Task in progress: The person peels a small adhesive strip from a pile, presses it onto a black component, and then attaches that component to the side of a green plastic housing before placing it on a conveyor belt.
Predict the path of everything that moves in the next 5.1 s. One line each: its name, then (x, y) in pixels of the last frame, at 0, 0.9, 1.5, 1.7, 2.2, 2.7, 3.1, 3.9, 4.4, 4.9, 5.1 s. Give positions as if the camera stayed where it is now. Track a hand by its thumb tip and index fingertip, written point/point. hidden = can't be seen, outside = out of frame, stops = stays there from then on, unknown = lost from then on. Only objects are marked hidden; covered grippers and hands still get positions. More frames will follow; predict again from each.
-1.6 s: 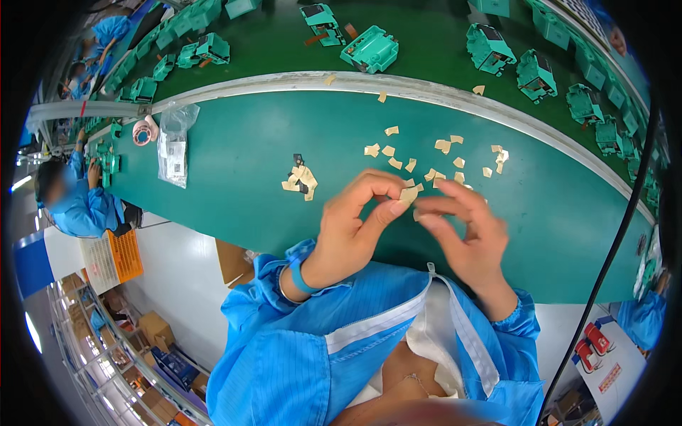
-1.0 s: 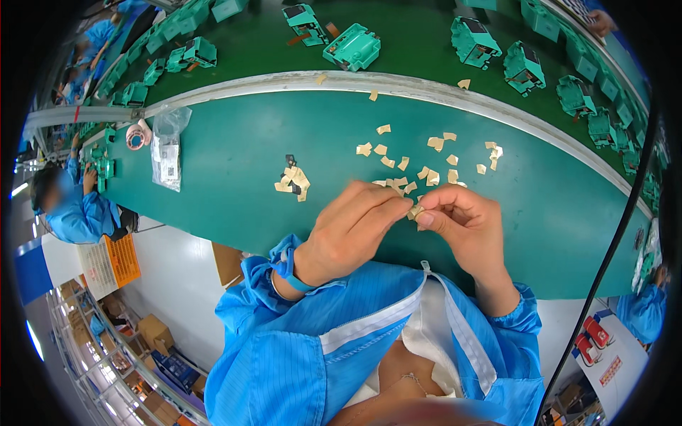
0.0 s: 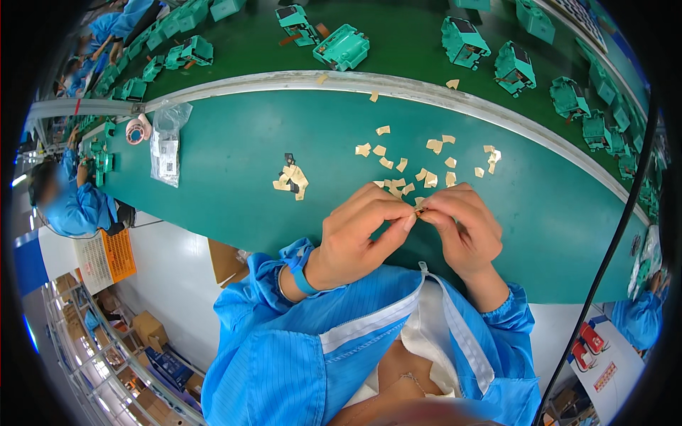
green plastic housing: (515, 68) (515, 68) (515, 68) (515, 68) (499, 67) (417, 170) (415, 174) (423, 178) (406, 170) (408, 174) (417, 175)
small black adhesive component: (418, 211) (418, 203) (425, 215) (448, 191) (553, 48) (516, 169) (478, 196) (473, 197) (452, 190) (436, 211) (433, 216)
left hand: (407, 216)/(408, 211) (402, 208)/(404, 197) (406, 200)/(411, 205) (400, 188)/(400, 187) (391, 187)/(388, 160) (402, 198)/(394, 145) (405, 212)/(387, 145) (407, 217)/(389, 152) (383, 205)/(377, 150) (371, 205)/(371, 155) (380, 201)/(377, 149)
right hand: (421, 214)/(433, 201) (428, 208)/(430, 200) (438, 215)/(439, 216) (455, 203)/(456, 196) (519, 72)/(551, 57) (513, 167)/(530, 146) (466, 202)/(481, 192) (458, 207)/(474, 196) (454, 220)/(466, 175) (456, 207)/(467, 200) (452, 207)/(463, 200)

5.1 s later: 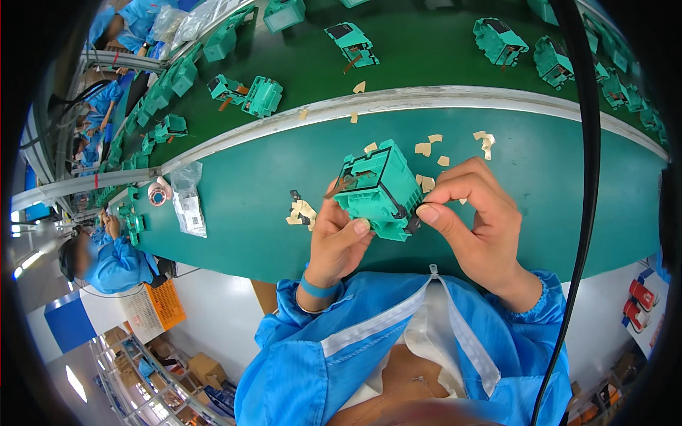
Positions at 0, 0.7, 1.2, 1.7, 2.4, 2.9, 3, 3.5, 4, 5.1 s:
green plastic housing: (379, 191) (378, 191) (377, 191) (336, 151) (241, 95) stops
small black adhesive component: (413, 223) (403, 223) (397, 215) hidden hidden hidden hidden hidden hidden hidden
small black adhesive component: hidden hidden hidden hidden hidden (303, 211) (310, 212) (387, 219) (406, 228) (410, 223)
right hand: (423, 212)/(432, 202) (413, 214)/(425, 204) (436, 184)/(441, 165) (460, 145)/(434, 150) (444, 157)/(436, 157) (414, 192)/(410, 187) (393, 210)/(390, 202) (395, 227)/(390, 225) (411, 222)/(409, 211) (416, 226)/(412, 216)

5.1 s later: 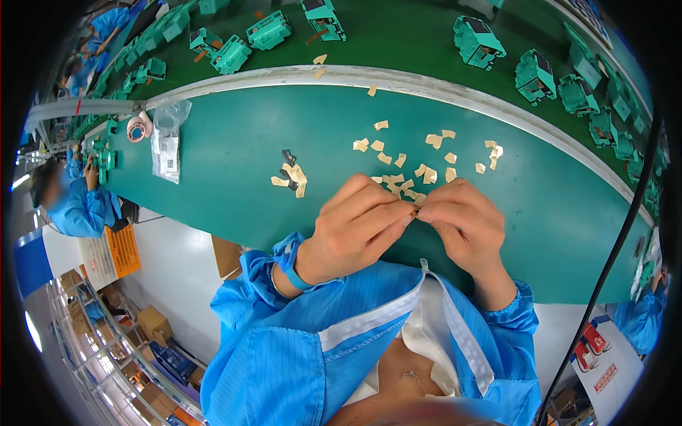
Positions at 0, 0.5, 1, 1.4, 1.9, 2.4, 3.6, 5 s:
green plastic housing: (535, 76) (535, 76) (535, 76) (535, 76) (535, 76) (487, 122) (398, 171) (397, 172)
small black adhesive component: (416, 211) (420, 205) (420, 212) (415, 219) (478, 125) (523, 40) (461, 195) (460, 201)
left hand: (403, 216)/(411, 208) (399, 205)/(410, 194) (411, 206)/(409, 219) (409, 211)/(410, 216) (397, 186)/(388, 184) (399, 186)/(386, 130) (403, 201)/(396, 160) (404, 205)/(393, 163)
right hand: (420, 215)/(422, 204) (429, 215)/(436, 206) (434, 220)/(432, 210) (431, 227)/(426, 213) (522, 126)/(559, 112) (506, 106)/(526, 59) (449, 203)/(463, 186) (448, 207)/(463, 189)

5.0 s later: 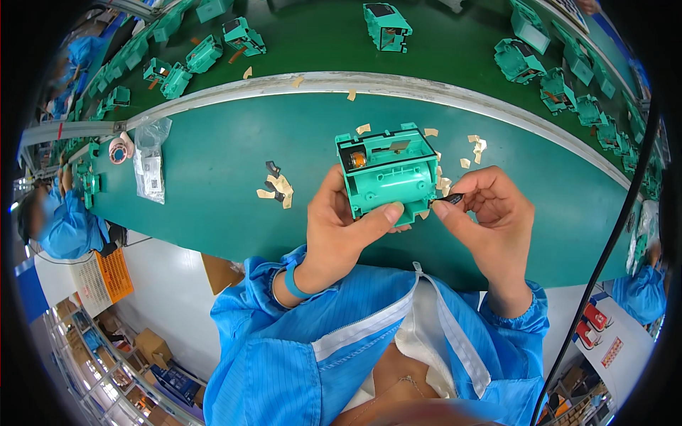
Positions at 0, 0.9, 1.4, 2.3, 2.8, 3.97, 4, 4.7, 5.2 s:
green plastic housing: (388, 176) (376, 174) (395, 174) (399, 173) (400, 173) (386, 173) (386, 173) (392, 181) (397, 186)
small black adhesive component: (452, 199) (427, 205) (412, 214) (405, 214) (400, 205) hidden hidden hidden hidden
left hand: (396, 208)/(380, 166) (368, 201)/(368, 168) (365, 185)/(373, 154) (368, 189)/(387, 159) (368, 189)/(380, 158) (387, 208)/(345, 155) (388, 210)/(343, 155) (391, 226)/(346, 167) (394, 231)/(351, 170)
right hand: (440, 206)/(453, 187) (450, 238)/(482, 159) (428, 212)/(439, 201) (424, 210)/(440, 200) (429, 196)/(430, 171) (432, 207)/(431, 195) (431, 207)/(431, 196) (432, 210)/(433, 202) (433, 213)/(433, 205)

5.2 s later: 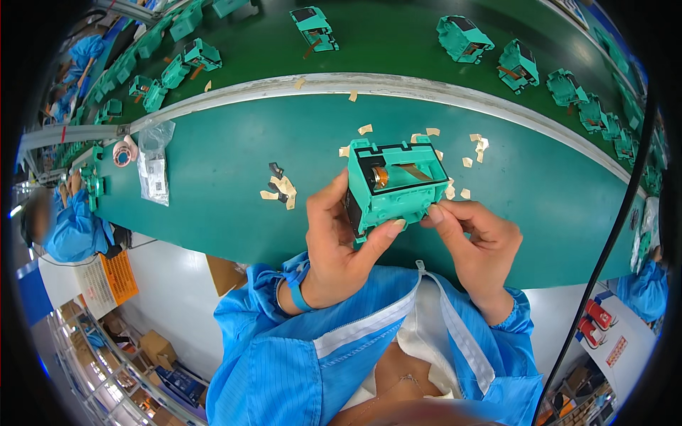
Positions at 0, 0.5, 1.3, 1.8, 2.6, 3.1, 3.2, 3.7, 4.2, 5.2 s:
green plastic housing: (395, 185) (403, 186) (400, 188) (393, 182) (310, 31) stops
small black adhesive component: hidden hidden hidden hidden (271, 171) (276, 177) (271, 175) (289, 173) (335, 181) (398, 176)
left hand: (395, 230)/(351, 171) (397, 227)/(360, 169) (393, 223)/(360, 167) (392, 220)/(359, 161) (257, 165)/(247, 146) (272, 170)/(265, 167) (265, 167)/(262, 163) (278, 176)/(269, 161) (319, 200)/(325, 199) (352, 197)/(350, 190)
right hand: (434, 212)/(434, 204) (438, 212)/(435, 207) (432, 214)/(429, 209) (432, 207)/(426, 203) (448, 159)/(444, 151) (425, 185)/(423, 175) (413, 191)/(410, 182) (313, 183)/(311, 165) (345, 198)/(338, 190) (413, 176)/(412, 169)

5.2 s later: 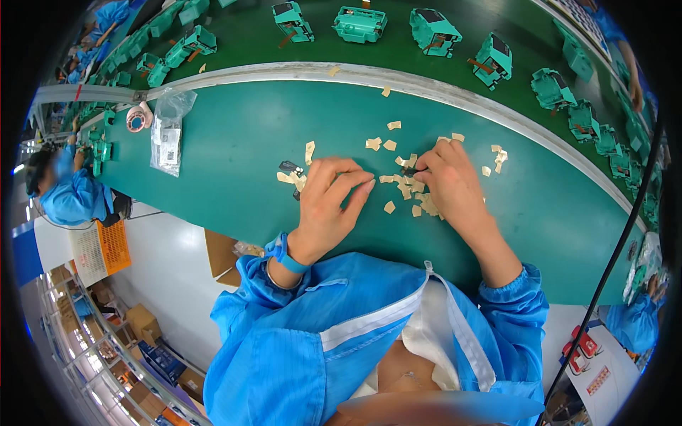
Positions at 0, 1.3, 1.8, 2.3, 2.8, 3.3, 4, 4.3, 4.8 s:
green plastic housing: (492, 60) (492, 60) (492, 60) (492, 60) (492, 60) (451, 82) (439, 166) (436, 164) (435, 162)
small black adhesive component: (410, 170) (434, 207) (450, 207) (448, 210) (473, 204) (502, 26) (495, 199) (489, 194) (484, 194)
left hand: (366, 183)/(366, 175) (422, 216)/(431, 206) (426, 206)/(438, 191) (439, 210)/(444, 211) (427, 191)/(431, 194) (417, 176)/(408, 136) (416, 187)/(411, 144) (416, 189)/(408, 145) (417, 196)/(408, 151)
right hand: (424, 172)/(424, 165) (439, 210)/(446, 203) (455, 215)/(469, 208) (457, 215)/(459, 210) (474, 208)/(478, 195) (476, 66)/(506, 37) (487, 206)/(498, 193) (474, 202)/(488, 190) (469, 202)/(483, 189)

